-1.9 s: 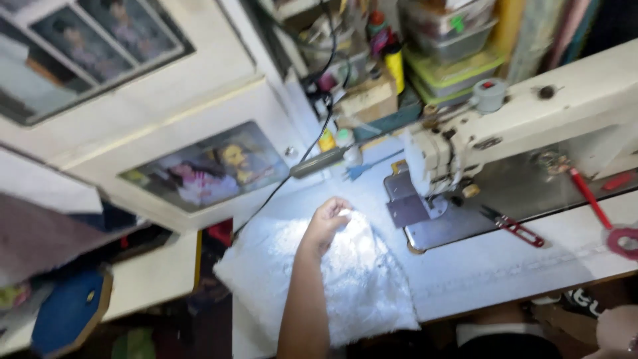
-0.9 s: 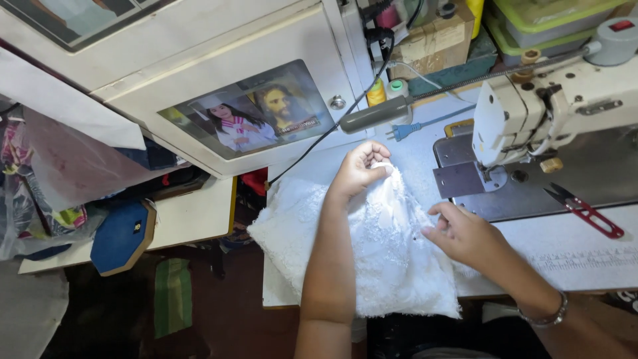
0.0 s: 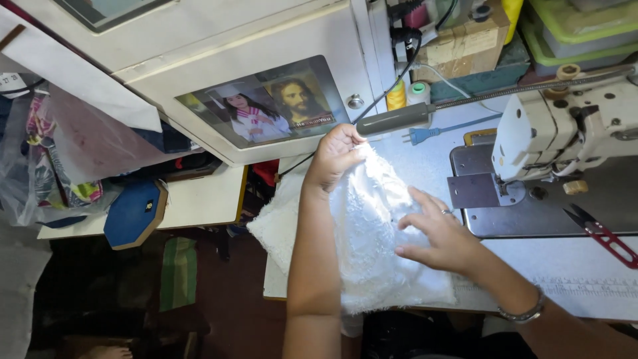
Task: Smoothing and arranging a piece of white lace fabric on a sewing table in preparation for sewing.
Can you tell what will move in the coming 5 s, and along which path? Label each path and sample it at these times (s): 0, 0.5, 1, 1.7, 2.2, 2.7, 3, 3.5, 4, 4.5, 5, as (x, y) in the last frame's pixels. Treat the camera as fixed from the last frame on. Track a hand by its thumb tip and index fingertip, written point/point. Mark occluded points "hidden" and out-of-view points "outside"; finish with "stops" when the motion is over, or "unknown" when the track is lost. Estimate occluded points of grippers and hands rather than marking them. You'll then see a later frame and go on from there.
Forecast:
white lace fabric: (365, 234) (374, 240) stops
left hand: (369, 153)/(365, 137) (380, 162)/(379, 150) (403, 163)/(404, 149) (392, 158)/(400, 154) (402, 169)/(404, 158) (398, 166)/(404, 160) (398, 167)/(403, 163) (401, 171)/(406, 163) (399, 167)/(406, 162) (398, 181)/(406, 156) (399, 171)/(404, 158)
right hand: (395, 255)/(399, 228) (443, 223)/(441, 214) (446, 225)/(447, 203) (425, 185)/(415, 179) (418, 183)/(413, 174) (413, 182)/(411, 167) (416, 179)/(412, 174) (417, 179)/(415, 173) (416, 188)/(413, 174) (420, 181)/(412, 178) (419, 181)/(411, 178)

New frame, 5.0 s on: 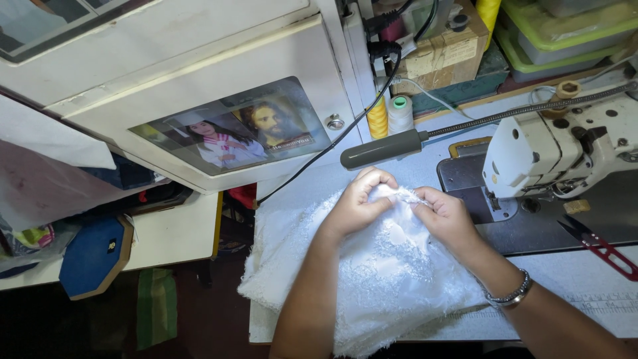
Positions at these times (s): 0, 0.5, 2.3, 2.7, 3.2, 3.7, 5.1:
right hand: (413, 206)/(405, 203) (406, 219)/(401, 194) outside (409, 212)/(413, 188) (421, 196)/(418, 193) (418, 197)/(412, 193) (418, 199)/(412, 197)

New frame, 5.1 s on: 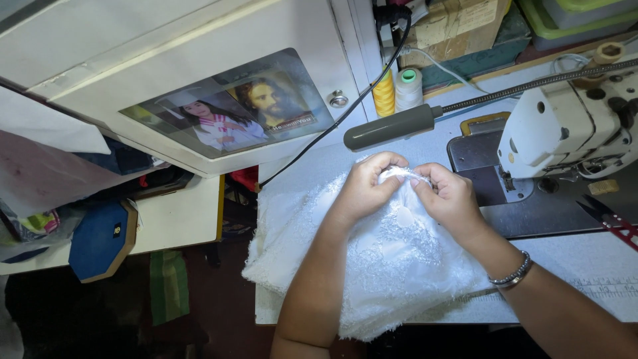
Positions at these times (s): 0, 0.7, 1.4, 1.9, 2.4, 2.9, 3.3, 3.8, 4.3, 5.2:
left hand: (400, 178)/(407, 166) (399, 175)/(408, 169) (389, 175)/(398, 168) (396, 176)/(398, 170) (398, 179)/(400, 160) (396, 178)/(398, 169) (398, 182)/(404, 174) (399, 180)/(394, 173) stops
right hand: (420, 179)/(414, 177) (420, 181)/(416, 177) (426, 183)/(417, 182) (430, 185)/(419, 187) (423, 184)/(417, 185) (426, 184)/(414, 186) (426, 186)/(421, 182) (433, 174)/(428, 161) (417, 190)/(418, 170) (412, 195)/(417, 178)

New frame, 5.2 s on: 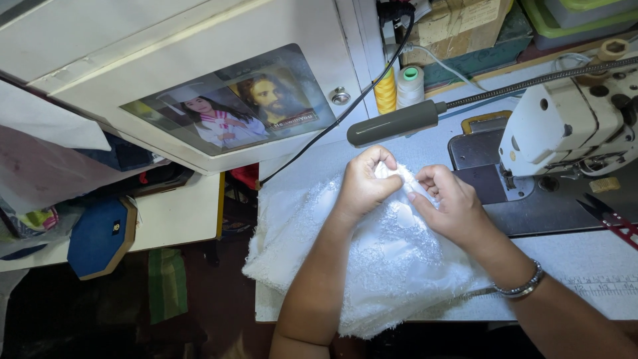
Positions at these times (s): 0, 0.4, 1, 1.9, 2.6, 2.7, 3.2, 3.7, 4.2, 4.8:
left hand: (395, 179)/(394, 168) (393, 180)/(393, 169) (400, 183)/(400, 171) (388, 167)/(397, 169) (397, 180)/(391, 175) (395, 174)/(392, 169) (406, 184)/(397, 176) (404, 179)/(395, 170) stops
right hand: (413, 195)/(419, 177) (427, 185)/(419, 186) (416, 189)/(423, 190) (423, 191)/(418, 191) (425, 187)/(421, 187) (425, 186)/(421, 187) (422, 188)/(419, 188) (424, 184)/(418, 192) (419, 199)/(425, 175) (426, 186)/(418, 192)

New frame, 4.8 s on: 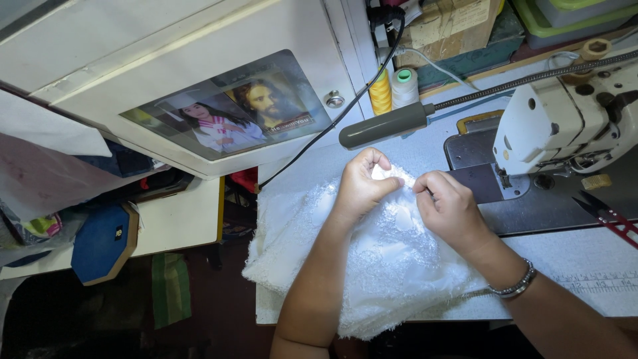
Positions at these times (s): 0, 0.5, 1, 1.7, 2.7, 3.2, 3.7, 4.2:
white lace fabric: (375, 254) (375, 255) (375, 259) (386, 267) (378, 261) (372, 269) (370, 262) (369, 259)
left hand: (398, 180)/(387, 167) (398, 180)/(391, 169) (402, 182)/(392, 169) (410, 191)/(396, 183) (411, 194)/(399, 182) (405, 191)/(391, 183) (397, 189)/(390, 177) (394, 188)/(388, 176)
right hand: (423, 186)/(415, 192) (416, 189)/(421, 177) (413, 191)/(409, 178) outside outside (569, 274)/(573, 288) (416, 201)/(428, 207) (418, 197)/(427, 204)

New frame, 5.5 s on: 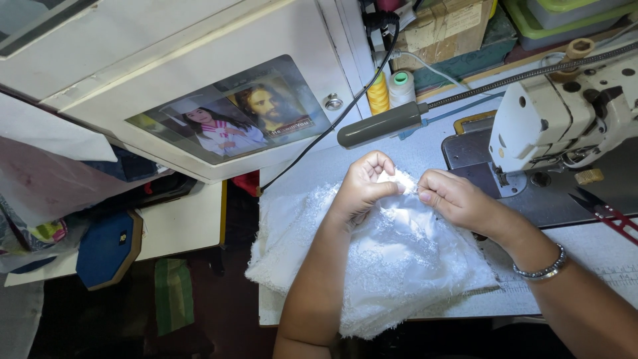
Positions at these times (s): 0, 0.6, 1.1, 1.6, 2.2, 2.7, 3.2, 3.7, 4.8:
left hand: (402, 189)/(392, 172) (401, 184)/(395, 172) (400, 182)/(395, 171) (402, 176)/(389, 170) (406, 186)/(390, 172) (393, 184)/(398, 165) (385, 170)/(396, 172) (402, 187)/(405, 176) (406, 185)/(407, 179)
right hand: (418, 188)/(428, 201) (419, 182)/(429, 196) (417, 181)/(424, 195) (417, 179)/(421, 194) (420, 180)/(423, 194) (424, 183)/(423, 184) (416, 184)/(413, 189) (416, 188)/(413, 194) (413, 186)/(415, 176)

